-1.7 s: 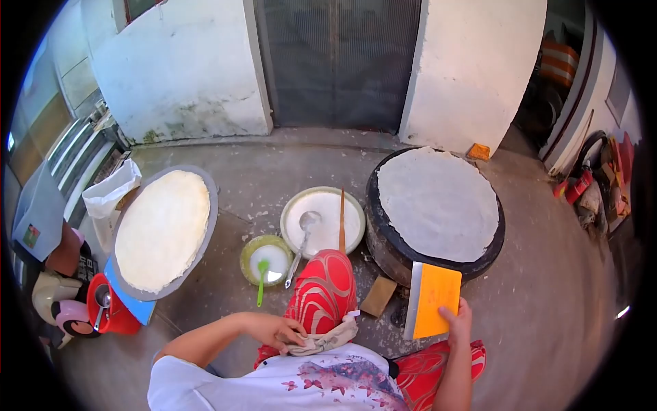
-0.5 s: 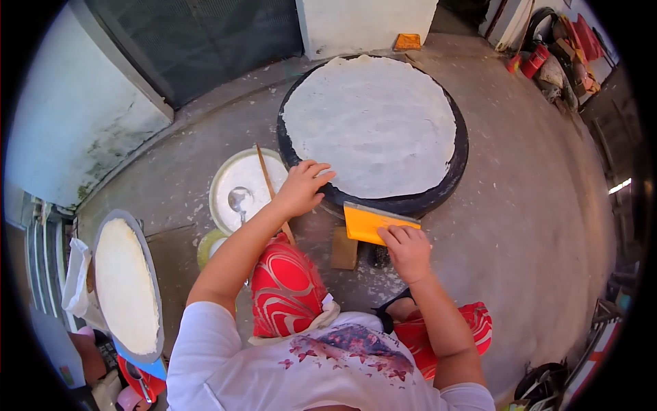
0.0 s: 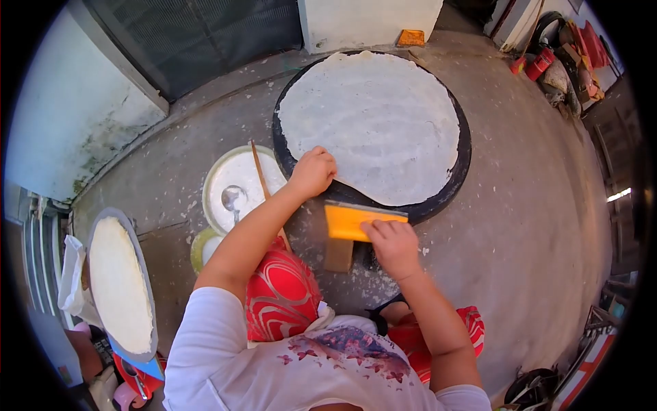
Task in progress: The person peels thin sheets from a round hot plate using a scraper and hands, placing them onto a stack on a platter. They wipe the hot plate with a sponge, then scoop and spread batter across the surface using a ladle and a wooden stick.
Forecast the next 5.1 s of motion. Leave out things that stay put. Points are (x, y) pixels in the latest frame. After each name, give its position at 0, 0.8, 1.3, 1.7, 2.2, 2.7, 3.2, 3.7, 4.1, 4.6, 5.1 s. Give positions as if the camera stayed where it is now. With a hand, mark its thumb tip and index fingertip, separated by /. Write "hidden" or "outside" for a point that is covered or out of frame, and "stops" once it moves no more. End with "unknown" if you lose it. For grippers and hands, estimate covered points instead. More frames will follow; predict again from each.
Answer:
thin round white pancake sheet: (370, 126) (375, 116) (383, 108) (393, 92) (373, 124) (373, 124) (373, 124) (382, 124) (365, 140) (286, 146) (156, 144)
orange scraper with metal blade: (361, 222) (337, 188) (363, 163) (390, 130) (438, 227) (422, 252) (417, 262) (414, 255) (442, 255) (381, 242) (211, 138)
left hand: (329, 174)/(333, 171) (358, 127)/(358, 127) (366, 100)/(367, 98) (375, 76)/(375, 73) (325, 185)/(330, 175) (306, 139)/(289, 141) (293, 145)/(286, 147) (324, 129)/(323, 129) (293, 165)/(293, 165) (220, 89)/(222, 89) (72, 161)/(72, 156)
right hand: (378, 238)/(370, 223) (355, 202)/(349, 191) (383, 178)/(379, 170) (406, 148)/(405, 143) (453, 250)/(454, 234) (434, 272)/(438, 261) (431, 282)/(432, 268) (426, 278)/(431, 263) (459, 269)/(455, 245) (402, 187)/(421, 153) (180, 73)/(190, 59)

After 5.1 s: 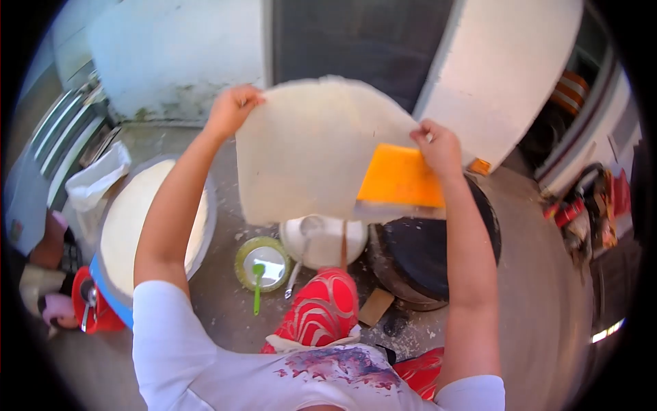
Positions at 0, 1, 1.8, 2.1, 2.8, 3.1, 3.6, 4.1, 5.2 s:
thin round white pancake sheet: (323, 152) (150, 230) stops
orange scraper with metal blade: (400, 182) (283, 239) (232, 230) (180, 215) (167, 240) stops
tan sponge pad: (376, 306) (376, 306) (376, 306) (376, 306) (376, 306) (375, 305) (368, 304) (473, 243) (488, 232)
left hand: (258, 101)/(261, 98) (150, 283)/(152, 277) (233, 277)/(229, 256) (180, 236)/(184, 234) (244, 279)/(238, 269) (307, 334)/(298, 288) (322, 320)/(309, 281) (276, 300)/(258, 287) unknown
right hand: (413, 136)/(419, 132) (285, 192)/(284, 177) (250, 225)/(242, 222) (286, 234)/(285, 227) (348, 315)/(350, 316) (362, 314)/(388, 313) (368, 309)/(386, 300) (476, 254)/(480, 238) (489, 236)/(494, 225)

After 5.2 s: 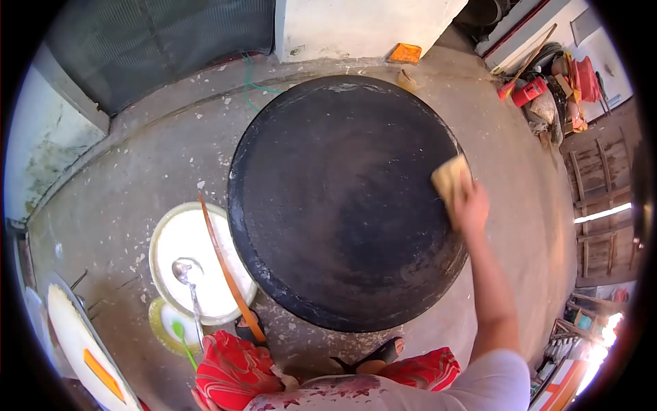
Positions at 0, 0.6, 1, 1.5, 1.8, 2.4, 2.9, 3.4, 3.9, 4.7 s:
tan sponge pad: (453, 183) (383, 83) (324, 79) (391, 84) (239, 134) (450, 281) (447, 124) (462, 260) (396, 207) (351, 333)
right hand: (458, 195)/(463, 174) (392, 94)/(395, 95) (339, 86)/(345, 87) (397, 89)/(400, 89) (259, 143)/(258, 130) (458, 293)/(457, 277) (457, 126)/(457, 124) (467, 276)/(465, 263) (413, 213)/(406, 201) (369, 334)/(360, 325)

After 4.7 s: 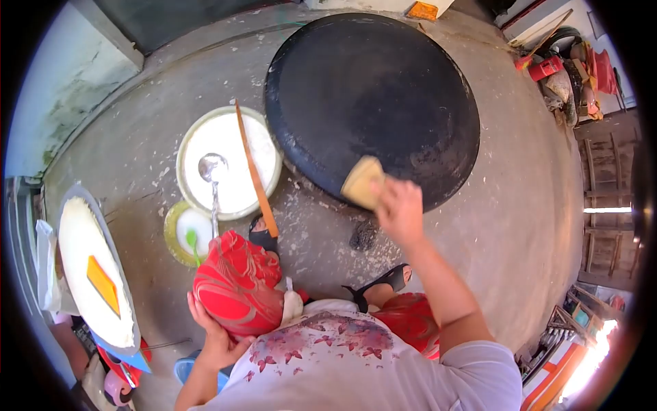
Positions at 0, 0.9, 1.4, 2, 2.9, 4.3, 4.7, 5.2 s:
tan sponge pad: (365, 184) (321, 234) (327, 231) (332, 231) (325, 232) stops
long flat wooden stick: (254, 172) (254, 172) (254, 172) (254, 172) (254, 172) (201, 224) (203, 227) (208, 209)
left hand: (247, 335)/(191, 298) (244, 339)/(188, 300) (244, 338)/(185, 297) (246, 340)/(189, 295) (244, 350)/(206, 293) (203, 270)/(208, 271) (200, 262)/(208, 265) (205, 265)/(211, 269)
right hand: (382, 205)/(374, 187) (315, 239)/(344, 228) (317, 231)/(353, 226) (327, 232)/(353, 227) (303, 250)/(304, 251) (211, 229)/(208, 221) (212, 228)/(208, 220) (234, 213)/(220, 207)

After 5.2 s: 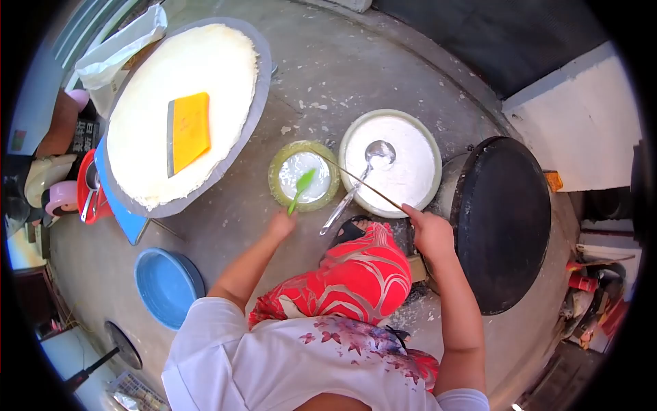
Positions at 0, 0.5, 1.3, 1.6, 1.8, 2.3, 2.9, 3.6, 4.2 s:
long flat wooden stick: (370, 187) (439, 222) (453, 255) (455, 255) (456, 257) (453, 257) (454, 257) (456, 253) (456, 248)
small green plastic brush: (301, 189) (312, 245) stops
steel ladle: (361, 180) (367, 177) (374, 174) (401, 160) (383, 182) (397, 163) (366, 177) (387, 184) (387, 192)
left hand: (294, 212)/(291, 218) (362, 189)/(369, 201) (359, 203)/(354, 202) (387, 189)/(379, 191) (365, 203)/(360, 206) (380, 199)/(378, 205) (350, 203)/(343, 202) (370, 205)/(364, 200) (377, 206)/(385, 216)
right hand: (416, 223)/(407, 207) (449, 298)/(453, 282) (449, 329)/(457, 315) (449, 329)/(458, 315) (451, 330)/(459, 316) (447, 329)/(456, 315) (446, 330)/(455, 315) (447, 329)/(456, 314) (448, 324)/(452, 311)

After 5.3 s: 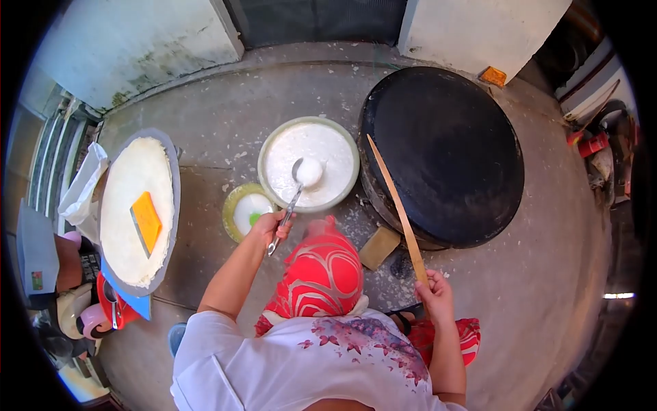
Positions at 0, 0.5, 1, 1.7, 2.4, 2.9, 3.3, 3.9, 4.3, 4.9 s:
long flat wooden stick: (399, 209) (401, 202) (413, 194) (424, 151) (423, 153) (415, 142) (428, 127) (423, 128) (432, 105) (439, 114)
steel ladle: (298, 193) (276, 158) (314, 97) (382, 107) (386, 112) (403, 61) (350, 100) (308, 161) stops
left hand: (284, 211)/(294, 214) (251, 201)/(265, 204) (282, 142)/(301, 145) (379, 140)/(384, 137) (381, 147)/(381, 138) (387, 84)/(408, 83) (327, 136)/(349, 131) (295, 189)/(309, 184) stops
right hand: (418, 282)/(422, 273) (426, 276)/(427, 273) (432, 267)/(435, 252) (443, 216)/(449, 195) (442, 201)/(445, 182) (442, 191)/(437, 171) (440, 168)/(440, 148) (440, 169)/(439, 152) (446, 153)/(447, 135) (444, 148)/(448, 131)

